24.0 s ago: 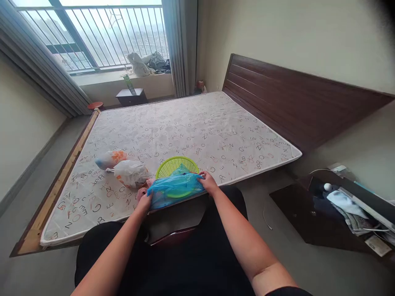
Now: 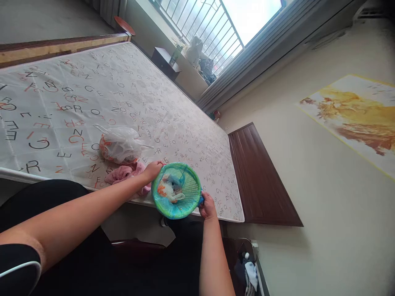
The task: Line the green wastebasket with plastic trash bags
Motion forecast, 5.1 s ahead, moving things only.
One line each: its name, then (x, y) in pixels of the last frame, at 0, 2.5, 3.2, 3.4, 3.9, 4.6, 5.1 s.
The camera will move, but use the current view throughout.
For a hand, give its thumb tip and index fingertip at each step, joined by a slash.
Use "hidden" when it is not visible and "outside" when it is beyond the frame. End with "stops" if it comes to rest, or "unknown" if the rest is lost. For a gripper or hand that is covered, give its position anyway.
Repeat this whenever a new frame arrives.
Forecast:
green plastic wastebasket: (177, 191) (198, 184) stops
blue drawstring trash bag: (177, 192) (187, 183) (211, 187) (223, 195) (221, 198) (223, 200) (229, 204)
small plastic bag with orange print: (170, 188) (179, 180) hidden hidden hidden hidden hidden
right hand: (200, 190)/(202, 195) (211, 190)/(209, 192) (243, 187)/(242, 180) (246, 185)/(243, 176) (241, 186)/(243, 178) (237, 195)/(234, 186) (240, 202)/(237, 201)

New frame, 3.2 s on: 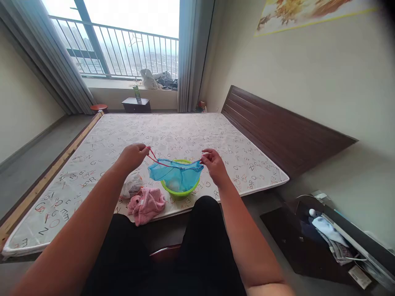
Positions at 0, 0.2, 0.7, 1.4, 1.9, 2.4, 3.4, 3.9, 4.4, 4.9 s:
blue drawstring trash bag: (177, 174) (176, 176) (179, 179) (184, 180) (184, 180) (186, 180) (184, 186) (181, 189) stops
left hand: (150, 149)/(148, 155) (162, 137)/(168, 141) (180, 152)/(182, 163) (178, 169)/(177, 165) (189, 183)/(190, 185) (190, 179)/(192, 184) (186, 175)/(182, 181) (185, 183)/(185, 187) (180, 183)/(184, 183) (176, 181)/(181, 180)
right hand: (201, 158)/(201, 153) (194, 156)/(188, 151) (184, 160)/(189, 152) (189, 168)/(189, 163) (187, 173)/(185, 174) (191, 176)/(188, 177) (186, 181)/(184, 182) (183, 184)/(184, 186) (186, 181)/(187, 176) (181, 182)/(178, 178)

